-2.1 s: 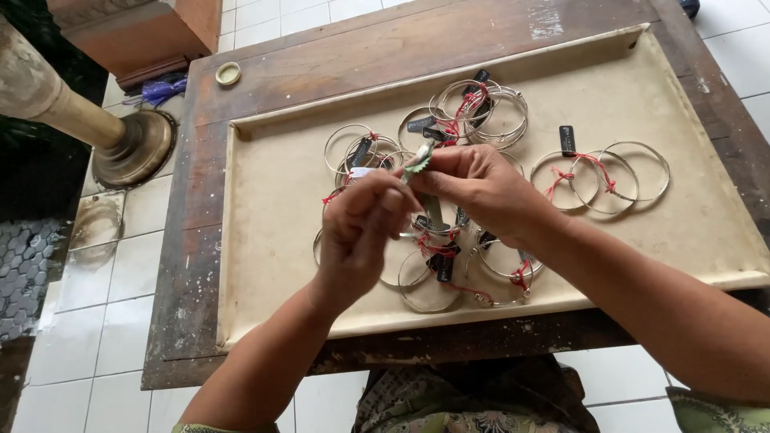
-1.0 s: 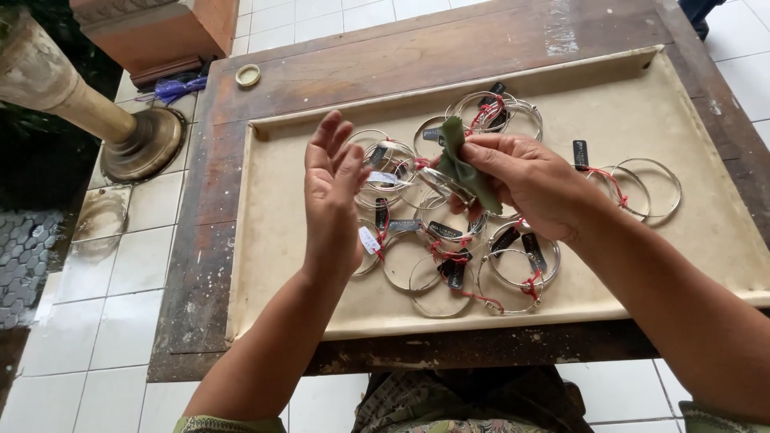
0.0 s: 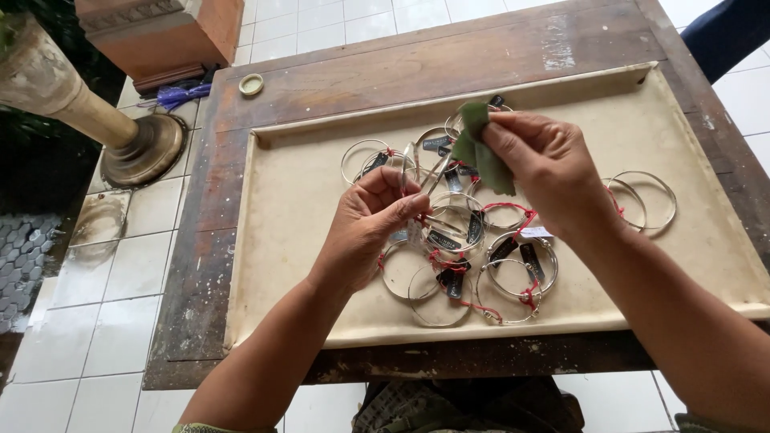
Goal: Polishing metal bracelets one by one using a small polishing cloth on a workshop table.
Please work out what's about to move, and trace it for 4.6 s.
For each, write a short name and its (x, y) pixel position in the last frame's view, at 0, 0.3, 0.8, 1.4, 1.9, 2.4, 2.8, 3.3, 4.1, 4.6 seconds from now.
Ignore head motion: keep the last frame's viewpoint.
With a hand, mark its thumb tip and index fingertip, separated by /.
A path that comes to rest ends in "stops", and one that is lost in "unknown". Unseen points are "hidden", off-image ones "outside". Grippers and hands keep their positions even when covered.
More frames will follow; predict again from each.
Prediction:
green polishing cloth: (480, 147) (454, 166) (427, 184) (426, 167) (420, 185) (426, 171) (443, 156) (423, 171) (433, 173) (434, 172)
tagged bunch of silver bracelets: (423, 183) (414, 181) (435, 201) (428, 199) (443, 205) (432, 199) (442, 188) (424, 187) (419, 201) (434, 202)
left hand: (424, 195)/(417, 188) (423, 198)/(412, 196) (438, 226)/(444, 221) (431, 216)/(434, 221) (451, 244)/(449, 245) (438, 228)/(438, 233) (441, 224)/(454, 210) (432, 218)/(432, 211) (436, 218)/(443, 217) (438, 229)/(447, 217)
right hand: (481, 125)/(468, 122) (457, 167)/(457, 130) (453, 200)/(439, 183) (447, 184)/(441, 165) (444, 178)/(441, 169) (443, 191)/(449, 176) (458, 152)/(461, 146) (436, 186)/(441, 176) (452, 201)/(440, 181) (457, 178)/(450, 172)

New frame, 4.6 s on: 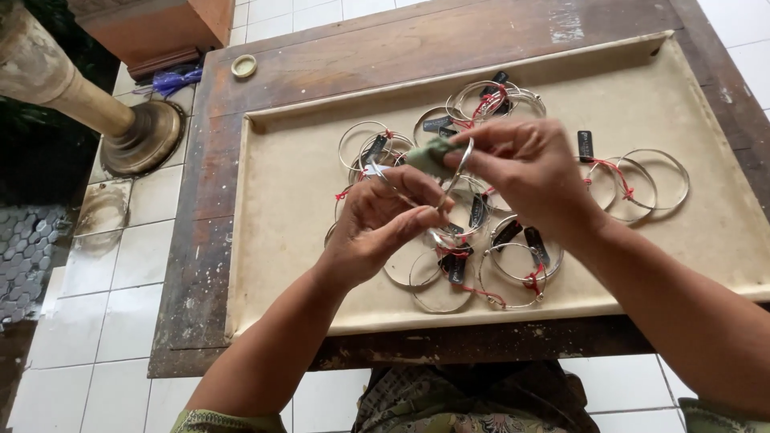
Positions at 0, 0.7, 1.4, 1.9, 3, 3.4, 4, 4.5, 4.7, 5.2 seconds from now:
green polishing cloth: (431, 155) (431, 170) (430, 154) (423, 164) (421, 170) (430, 150) (441, 130) (426, 154) (434, 137) (425, 164)
tagged bunch of silver bracelets: (431, 186) (431, 195) (432, 197) (415, 190) (433, 196) (416, 190) (426, 175) (426, 187) (425, 178) (420, 189)
left hand: (435, 216)/(445, 202) (440, 220)/(449, 215) (446, 220)/(454, 222) (433, 200)/(431, 208) (448, 233)/(453, 234) (432, 203)/(435, 192) (425, 196)/(436, 200) (416, 205)/(425, 209) (432, 199)/(436, 198) (400, 217)/(413, 215)
right hand: (455, 160)/(447, 155) (439, 182)/(438, 181) (455, 158)/(447, 150) (441, 186)/(433, 172) (437, 180)/(433, 170) (445, 166)/(445, 159) (462, 139)/(461, 125) (447, 161)/(437, 149) (458, 147)/(456, 138) (449, 183)/(434, 169)

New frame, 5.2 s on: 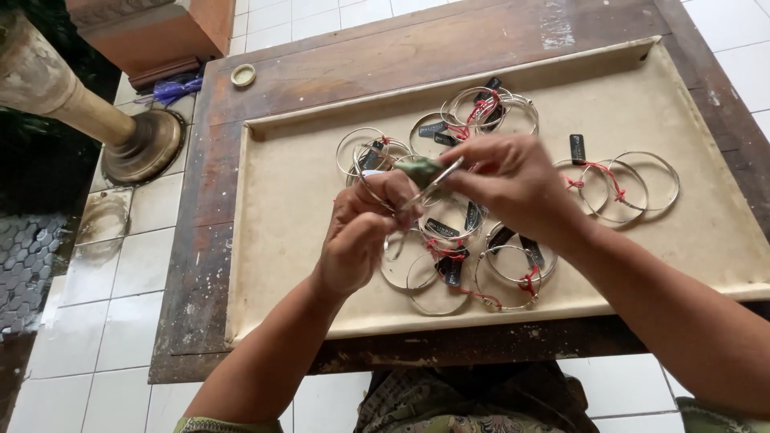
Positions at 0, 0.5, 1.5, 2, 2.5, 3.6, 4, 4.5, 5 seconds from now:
green polishing cloth: (421, 171) (440, 167) (428, 157) (426, 151) (420, 174) (431, 145) (428, 153) (424, 157) (413, 166)
tagged bunch of silver bracelets: (416, 195) (411, 179) (436, 182) (437, 183) (433, 196) (447, 174) (444, 175) (446, 179) (435, 187)
left hand: (397, 222)/(409, 221) (364, 191)/(375, 212) (425, 197)/(447, 216) (426, 207)/(446, 215) (424, 204)/(448, 213) (432, 209)/(454, 219) (430, 204)/(459, 217) (432, 215)/(450, 226) (425, 199)/(446, 211)
right hand: (444, 189)/(430, 176) (462, 168)/(448, 133) (450, 146)/(450, 135) (446, 157)/(437, 137) (438, 177)/(432, 160) (449, 159)/(433, 145) (448, 156)/(433, 141) (441, 166)/(427, 144) (436, 180)/(417, 156)

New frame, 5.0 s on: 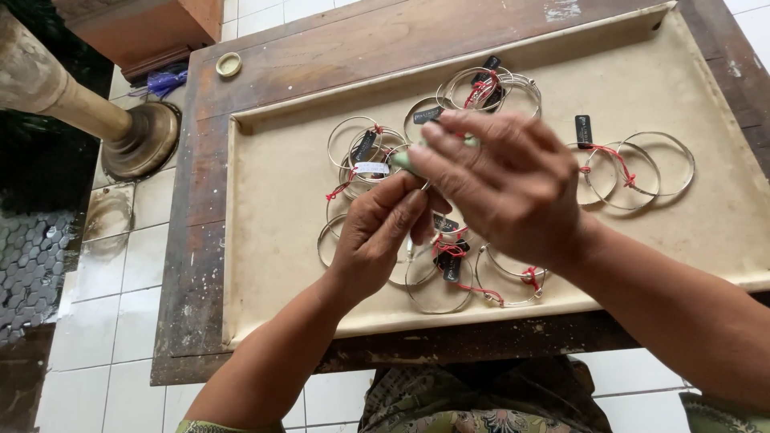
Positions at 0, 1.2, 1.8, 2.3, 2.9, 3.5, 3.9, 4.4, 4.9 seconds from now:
green polishing cloth: (405, 161) (421, 155) (416, 152) (411, 155) (432, 127) (424, 137) (431, 131) (434, 127) (436, 124)
tagged bunch of silver bracelets: (431, 183) (444, 170) (448, 175) (428, 178) (437, 161) (433, 167) (437, 172) (439, 165) (444, 162)
left hand: (420, 197)/(444, 207) (424, 209)/(442, 225) (428, 216)/(449, 229) (413, 187)/(435, 202) (421, 188)/(448, 206) (413, 189)/(443, 201) (413, 196)/(460, 188) (428, 195)/(454, 171) (422, 200)/(450, 176)
right hand: (431, 177)/(409, 151) (436, 158)/(419, 144) (435, 160)/(417, 151) (433, 152)/(418, 143) (449, 134)/(445, 115) (441, 143)/(434, 120) (445, 135)/(433, 117) (450, 132)/(443, 113) (459, 126)/(447, 107)

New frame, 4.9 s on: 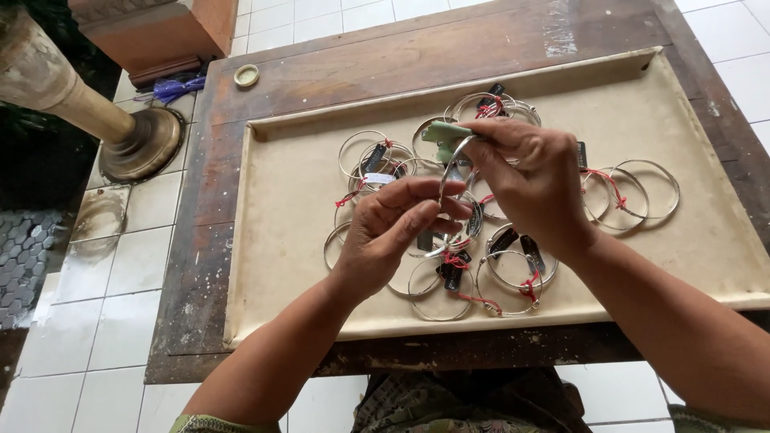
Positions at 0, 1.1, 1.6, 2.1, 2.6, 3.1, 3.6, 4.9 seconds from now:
green polishing cloth: (446, 140) (431, 162) (438, 156) (442, 146) (435, 149) (411, 201) (394, 220) (422, 201)
tagged bunch of silver bracelets: (452, 174) (445, 189) (439, 181) (450, 182) (430, 187) (397, 171) (410, 171) (447, 220)
left hand: (431, 207)/(457, 187) (436, 210)/(436, 231) (414, 196)/(424, 199) (428, 198)/(439, 198) (405, 193)/(410, 189) (367, 155)/(387, 141) (386, 175)/(400, 118) (441, 223)/(457, 179)
right hand: (467, 142)/(457, 125) (454, 163)/(438, 151) (454, 160)/(446, 143) (461, 152)/(462, 136) (452, 159)/(458, 141) (426, 210)/(422, 191) (414, 217)/(406, 210) (442, 213)/(444, 215)

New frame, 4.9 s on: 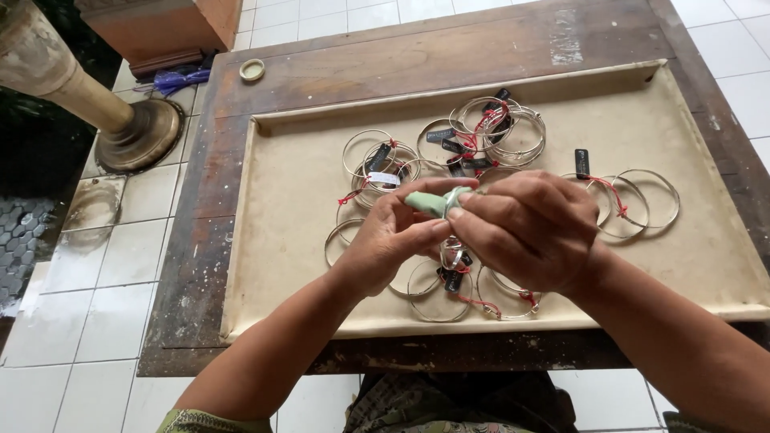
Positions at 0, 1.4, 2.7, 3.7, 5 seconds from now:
green polishing cloth: (431, 203) (436, 186) (432, 202) (427, 205) (439, 172)
tagged bunch of silver bracelets: (454, 223) (458, 206) (456, 219) (452, 223) (463, 217)
left hand: (448, 226)/(464, 183) (466, 247)/(446, 131) (450, 225)/(461, 217) (449, 232)/(459, 214) (464, 266)/(446, 175)
right hand: (450, 216)/(452, 218) (451, 180)/(457, 184) (472, 222)/(459, 213) (460, 202)/(462, 211) (461, 169)/(468, 177)

